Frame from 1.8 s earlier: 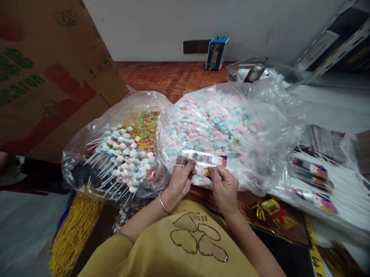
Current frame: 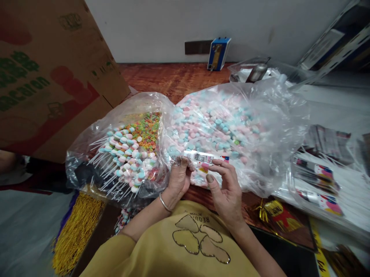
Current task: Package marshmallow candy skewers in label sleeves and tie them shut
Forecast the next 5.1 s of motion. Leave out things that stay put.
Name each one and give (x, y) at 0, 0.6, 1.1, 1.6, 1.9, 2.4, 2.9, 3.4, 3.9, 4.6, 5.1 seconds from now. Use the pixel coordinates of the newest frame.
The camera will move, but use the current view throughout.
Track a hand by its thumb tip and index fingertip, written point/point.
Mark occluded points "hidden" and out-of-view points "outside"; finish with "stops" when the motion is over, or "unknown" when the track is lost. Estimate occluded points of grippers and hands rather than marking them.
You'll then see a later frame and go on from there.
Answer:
clear printed label sleeve: (190, 164) (195, 165) (192, 166) (189, 166) (188, 162) (101, 188) (97, 187) (106, 178) (120, 162) (148, 155) (153, 154)
marshmallow candy skewer: hidden hidden hidden hidden hidden hidden hidden (140, 131) (155, 144) (187, 163) (196, 166)
left hand: (187, 157)/(187, 163) (200, 162)/(194, 164) (193, 156)/(192, 162) (195, 161)/(190, 163) (187, 155)/(186, 160) (93, 188)/(98, 186) (88, 185)/(90, 189) (97, 173)/(99, 180) (112, 157)/(110, 165) (146, 147)/(145, 155) (153, 149)/(154, 153)
right hand: (208, 176)/(207, 167) (208, 172)/(200, 167) (197, 177)/(200, 166) (196, 173)/(193, 172) (193, 175)/(192, 165) (151, 161)/(148, 158) (99, 141)/(103, 144) (151, 132)/(154, 136) (172, 152)/(175, 159) (209, 177)/(205, 179) (221, 182)/(217, 179)

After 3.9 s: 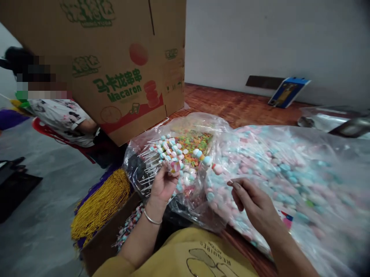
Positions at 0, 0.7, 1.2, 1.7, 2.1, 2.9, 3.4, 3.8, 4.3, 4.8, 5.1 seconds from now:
clear printed label sleeve: (172, 167) (203, 174) (212, 176) (216, 181) (224, 180) (229, 181) (232, 180) (235, 183) (223, 172) (225, 170) (234, 175)
marshmallow candy skewer: (213, 165) (245, 202) (255, 210) (250, 215) (244, 211) (246, 215) (241, 221) (240, 226) (239, 203) (239, 199) (248, 200)
left hand: (167, 160)/(165, 166) (205, 165)/(200, 171) (217, 172)/(209, 174) (222, 177)/(214, 177) (227, 169)/(225, 173) (244, 174)/(237, 178) (246, 177)/(240, 183) (249, 184)/(244, 189) (234, 166)/(230, 172) (232, 165)/(232, 171) (240, 169)/(241, 178)
right hand: (233, 183)/(230, 190) (280, 237)/(267, 234) (296, 252)/(284, 242) (282, 247)/(267, 251) (263, 242)/(251, 245) (254, 234)/(244, 242) (259, 221)/(247, 219) (249, 213)/(246, 218) (249, 232)/(242, 237) (247, 224)/(240, 216) (261, 216)/(250, 228)

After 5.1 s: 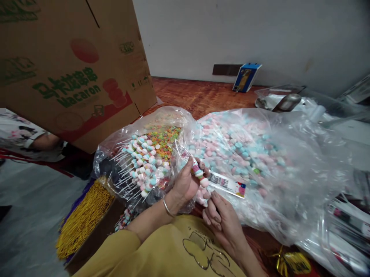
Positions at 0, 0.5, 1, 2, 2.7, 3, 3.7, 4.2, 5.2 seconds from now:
clear printed label sleeve: (190, 161) (193, 159) (194, 161) (196, 158) (199, 160) (206, 160) (206, 161) (202, 158) (202, 161)
marshmallow candy skewer: (202, 179) (206, 177) (206, 181) (207, 178) (206, 173) (211, 172) (211, 173) (208, 171) (210, 175)
left hand: (192, 155)/(197, 162) (205, 163)/(206, 168) (199, 149)/(197, 156) (202, 149)/(203, 149) (205, 151)/(206, 158) (212, 158)/(213, 163) (214, 156)/(213, 163) (211, 150)/(205, 151) (209, 153)/(205, 156)

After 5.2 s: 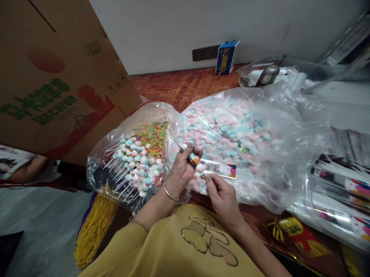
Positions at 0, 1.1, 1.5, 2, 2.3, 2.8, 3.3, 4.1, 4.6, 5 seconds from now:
clear printed label sleeve: (188, 152) (193, 151) (188, 153) (196, 153) (194, 151) (193, 155) (194, 154) (193, 156) (197, 150) (194, 151)
left hand: (193, 143)/(190, 147) (202, 150)/(198, 150) (193, 142)/(192, 144) (197, 143)/(202, 146) (194, 142)/(198, 142) (190, 139)/(193, 145) (192, 142)/(199, 148) (197, 142)/(197, 152) (202, 152)/(203, 148) (204, 150)/(202, 154)
right hand: (205, 178)/(200, 182) (209, 178)/(206, 175) (208, 176)/(205, 186) (209, 175)/(207, 178) (210, 172)/(206, 178) (210, 176)/(207, 181) (212, 173)/(207, 180) (207, 178)/(205, 185) (212, 174)/(208, 180) (206, 180)/(204, 180)

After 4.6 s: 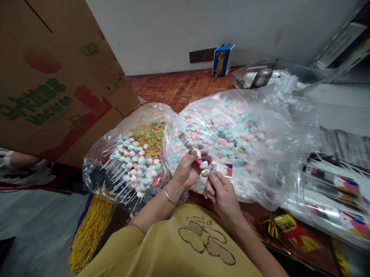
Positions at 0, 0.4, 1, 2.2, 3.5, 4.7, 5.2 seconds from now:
clear printed label sleeve: (194, 150) (191, 150) (190, 157) (207, 150) (202, 151) (193, 150) (195, 151)
marshmallow candy skewer: (202, 162) (199, 162) (197, 165) (208, 157) (205, 157) (197, 156) (199, 157)
left hand: (199, 151)/(200, 148) (201, 149)/(199, 153) (190, 140)/(189, 141) (205, 161)/(196, 153) (209, 176)/(210, 172) (209, 170)/(206, 171) (207, 170)/(204, 169)
right hand: (209, 173)/(205, 179) (203, 179)/(201, 179) (206, 178)/(203, 185) (213, 174)/(208, 179) (214, 174)/(210, 181) (207, 177)/(204, 183) (207, 177)/(203, 184)

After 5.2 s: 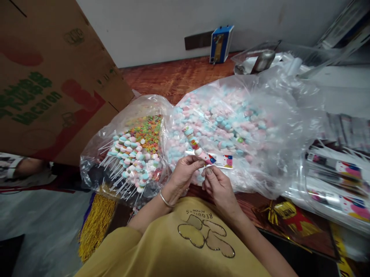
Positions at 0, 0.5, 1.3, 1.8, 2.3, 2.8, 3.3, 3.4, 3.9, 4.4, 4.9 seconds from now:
clear printed label sleeve: (194, 143) (191, 142) (197, 145) (198, 144) (198, 153) (188, 145) (208, 155) (211, 155) (215, 155) (218, 158) (242, 175)
marshmallow candy skewer: (197, 149) (195, 148) (199, 152) (200, 152) (199, 162) (190, 152) (209, 161) (211, 162) (214, 162) (214, 164) (235, 177)
gold twist tie: hidden hidden hidden hidden hidden hidden hidden hidden (269, 205) (264, 202) (223, 177)
left hand: (206, 162)/(203, 162) (204, 159)/(201, 160) (207, 166)/(203, 165) (207, 162)/(208, 161) (203, 171)/(204, 172) (201, 166)/(196, 164) (218, 178)/(210, 174) (220, 179)/(212, 174) (221, 176)/(214, 173) (216, 173)/(215, 174) (219, 179)/(224, 180)
right hand: (207, 169)/(203, 177) (206, 167)/(202, 175) (206, 168)/(205, 169) (205, 170)/(201, 168) (203, 177)/(199, 178) (202, 185)/(198, 191) (271, 225)/(268, 223) (264, 221)/(262, 219) (271, 214)/(264, 212) (267, 213)/(262, 210) (226, 186)/(223, 189)

